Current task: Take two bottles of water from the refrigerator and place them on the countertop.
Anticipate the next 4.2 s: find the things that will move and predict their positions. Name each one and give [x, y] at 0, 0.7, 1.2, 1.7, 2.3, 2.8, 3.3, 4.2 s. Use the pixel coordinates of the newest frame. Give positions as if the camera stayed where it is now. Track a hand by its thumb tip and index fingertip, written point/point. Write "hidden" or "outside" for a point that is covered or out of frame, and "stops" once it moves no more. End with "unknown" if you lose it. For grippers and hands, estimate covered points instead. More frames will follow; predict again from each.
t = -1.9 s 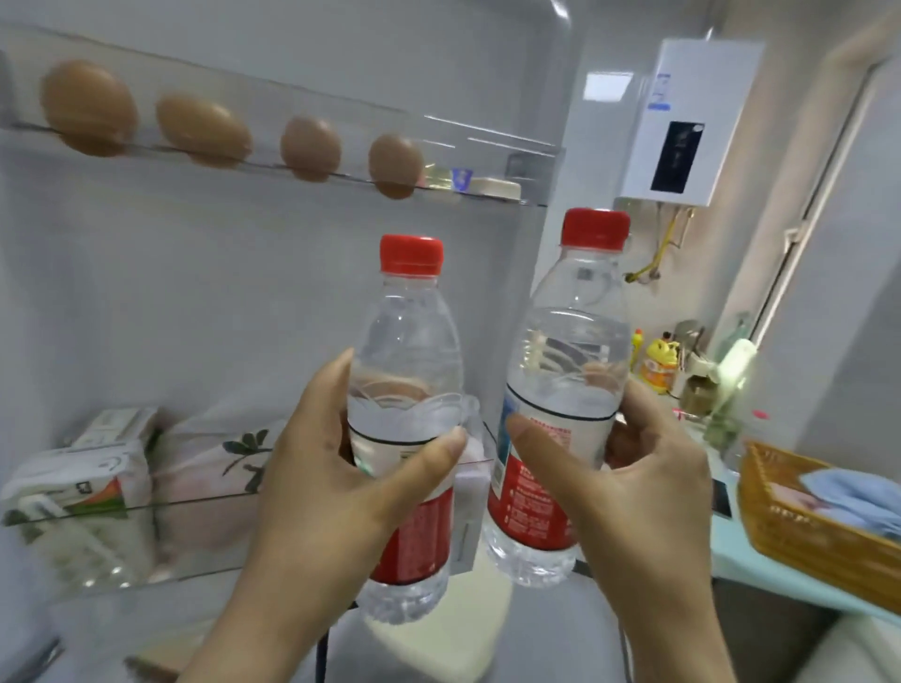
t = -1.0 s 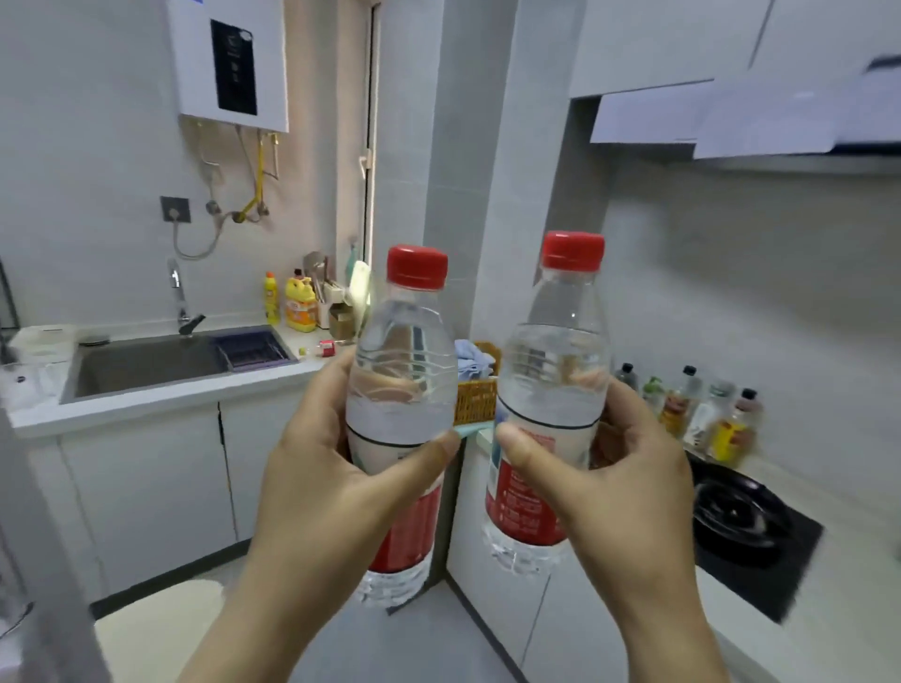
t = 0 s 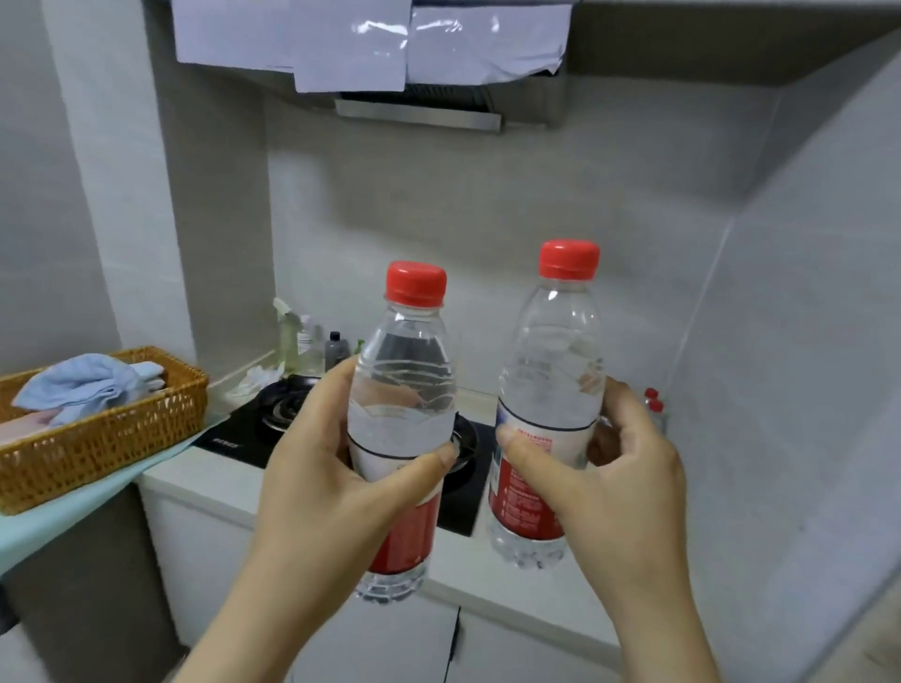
red-capped water bottle with red label: [401, 434] [499, 357] [548, 342] [564, 341] [551, 330] [562, 346] [558, 379] [547, 402]
red-capped water bottle with red label: [546, 411] [606, 374] [628, 357] [630, 352] [620, 352] [619, 365] [611, 397] [591, 429]
left hand: [463, 467]/[431, 382] [525, 376]/[515, 316] [572, 355]/[561, 312] [590, 353]/[575, 315] [569, 337]/[559, 309] [578, 353]/[569, 328] [570, 385]/[563, 363] [559, 408]/[553, 386]
right hand: [502, 445]/[544, 380] [562, 377]/[599, 343] [595, 357]/[621, 330] [608, 351]/[628, 329] [595, 349]/[612, 336] [601, 360]/[615, 347] [595, 389]/[608, 380] [577, 420]/[592, 411]

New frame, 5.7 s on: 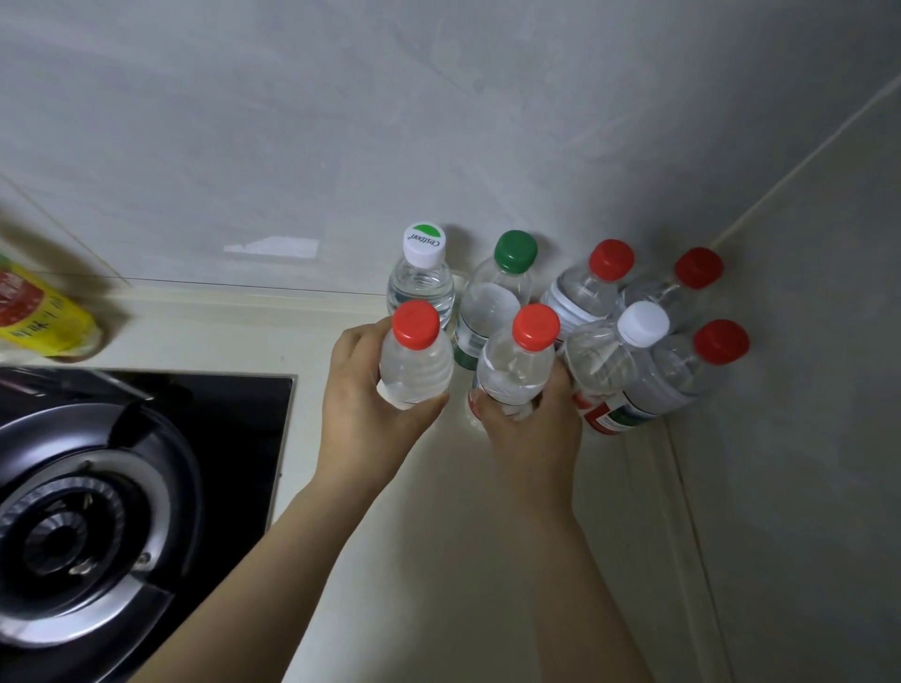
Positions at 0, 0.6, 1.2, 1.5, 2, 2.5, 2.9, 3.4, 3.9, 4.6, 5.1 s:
left hand: [447, 393]/[425, 332] [447, 389]/[421, 323] [446, 407]/[392, 346] [417, 460]/[368, 360] unknown
right hand: [475, 390]/[526, 349] [479, 386]/[515, 376] [503, 414]/[553, 380] [514, 449]/[565, 399] unknown

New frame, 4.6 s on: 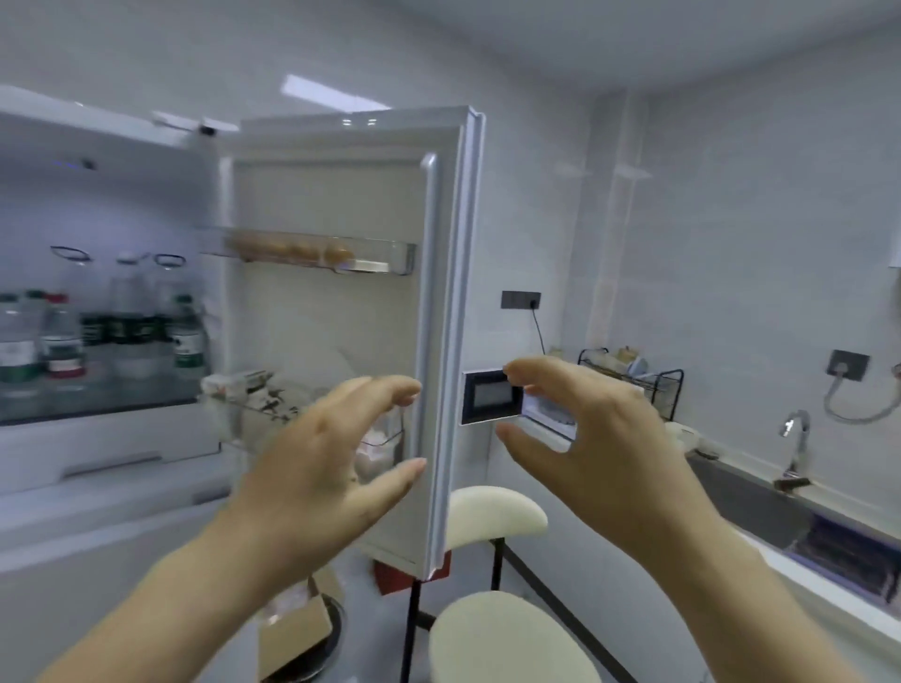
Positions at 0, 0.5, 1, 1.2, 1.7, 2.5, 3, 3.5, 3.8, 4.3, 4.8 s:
left hand: [429, 465]/[429, 385] outside outside outside outside [3, 310]/outside [23, 315]/[2, 287] [32, 327]/outside [32, 326]/outside [35, 337]/[3, 312] [39, 344]/[0, 313]
right hand: [495, 428]/[504, 366] [99, 370]/[114, 313] [30, 355]/[44, 313] [56, 341]/[68, 306] [58, 333]/[64, 305] [54, 305]/[59, 287] [61, 317]/[65, 297] [51, 330]/[62, 309] [49, 333]/[60, 318] [49, 345]/[64, 325] [62, 352]/[70, 327]

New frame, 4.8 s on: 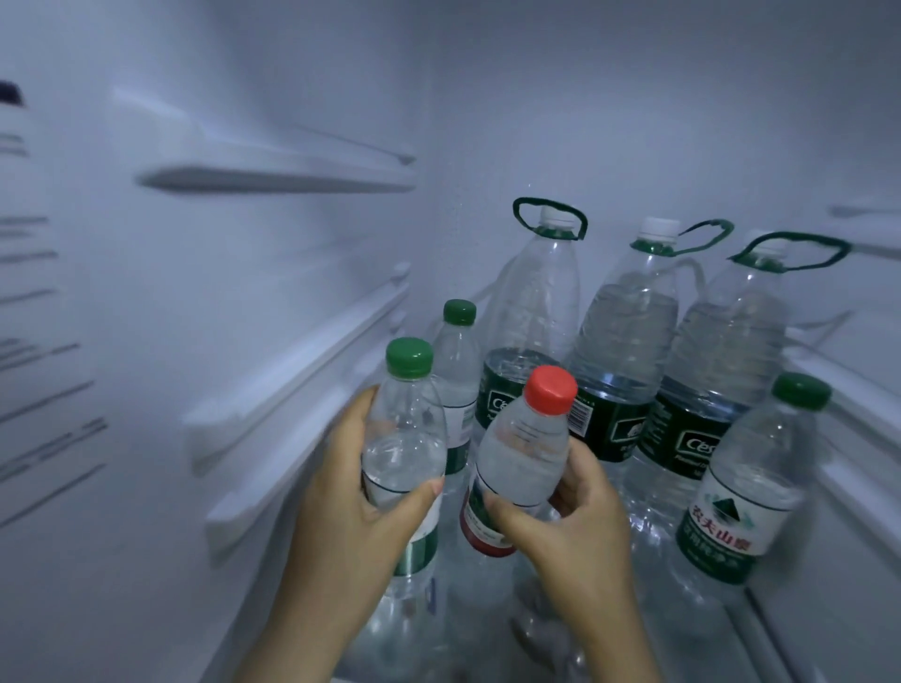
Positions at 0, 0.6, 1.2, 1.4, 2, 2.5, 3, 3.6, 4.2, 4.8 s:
green-capped water bottle with green label: [404, 465] [440, 505] hidden hidden hidden hidden hidden hidden hidden hidden
red-capped water bottle with landscape picture label: [515, 465] [622, 570] hidden hidden hidden hidden hidden hidden hidden hidden
left hand: [445, 488]/[391, 384] [495, 599]/[438, 415] unknown
right hand: [483, 508]/[514, 442] [557, 565]/[632, 506] unknown

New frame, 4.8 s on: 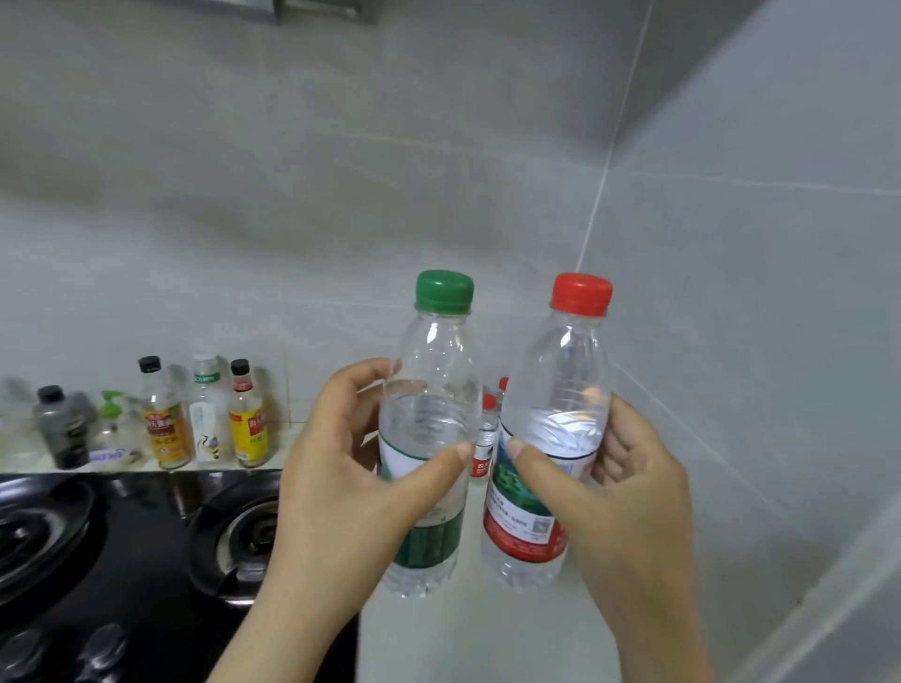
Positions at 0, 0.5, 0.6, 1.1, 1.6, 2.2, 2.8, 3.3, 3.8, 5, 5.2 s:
green-capped water bottle with green label: [428, 435] [536, 355] [542, 353] [541, 346] [519, 365] [509, 422] [508, 444] [513, 446] [519, 439] stops
red-capped water bottle with landscape picture label: [549, 434] [584, 369] [585, 367] [584, 370] [573, 400] [559, 456] [553, 478] stops
left hand: [466, 469]/[414, 374] [544, 387]/[509, 329] [548, 385]/[515, 330] [553, 369]/[514, 326] [531, 388]/[506, 353] [522, 443]/[503, 411] [524, 464]/[504, 433] [529, 464]/[509, 436] [536, 453]/[514, 430] [538, 460]/[513, 434] [530, 461]/[506, 432]
right hand: [507, 461]/[545, 392] [575, 375]/[599, 341] [580, 373]/[601, 340] [575, 367]/[592, 340] [559, 390]/[574, 367] [543, 446]/[558, 425] [537, 464]/[556, 448] [539, 467]/[558, 450] [545, 471]/[562, 452] [560, 487]/[572, 463] [564, 477]/[574, 453]

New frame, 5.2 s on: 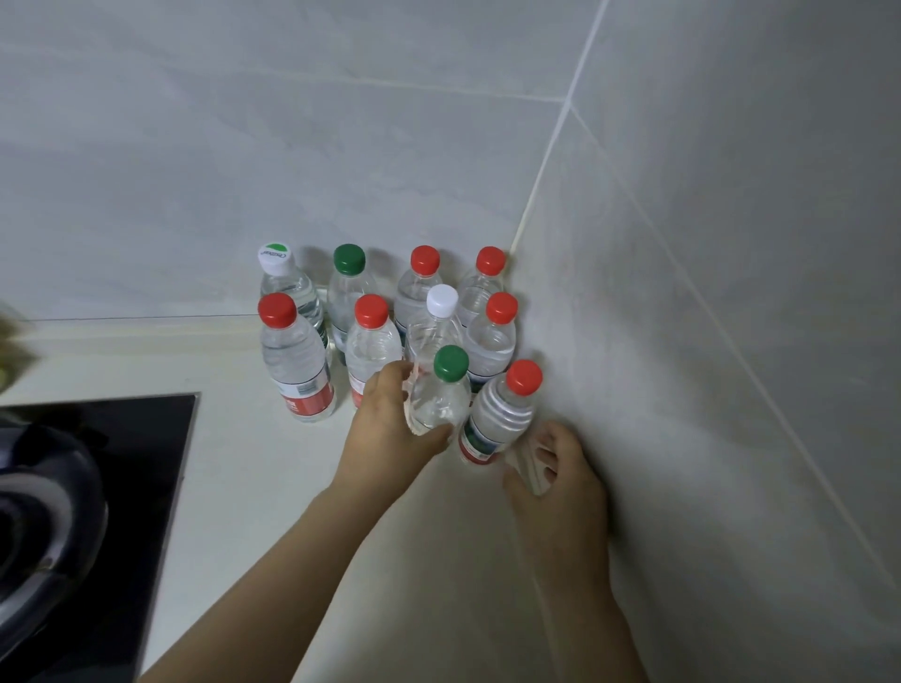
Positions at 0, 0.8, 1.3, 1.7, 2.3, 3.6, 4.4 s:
green-capped water bottle with green label: [439, 399] [335, 533] [335, 533] hidden hidden hidden hidden
left hand: [451, 428]/[414, 364] outside unknown
right hand: [508, 469]/[535, 419] [251, 405]/[266, 259] unknown

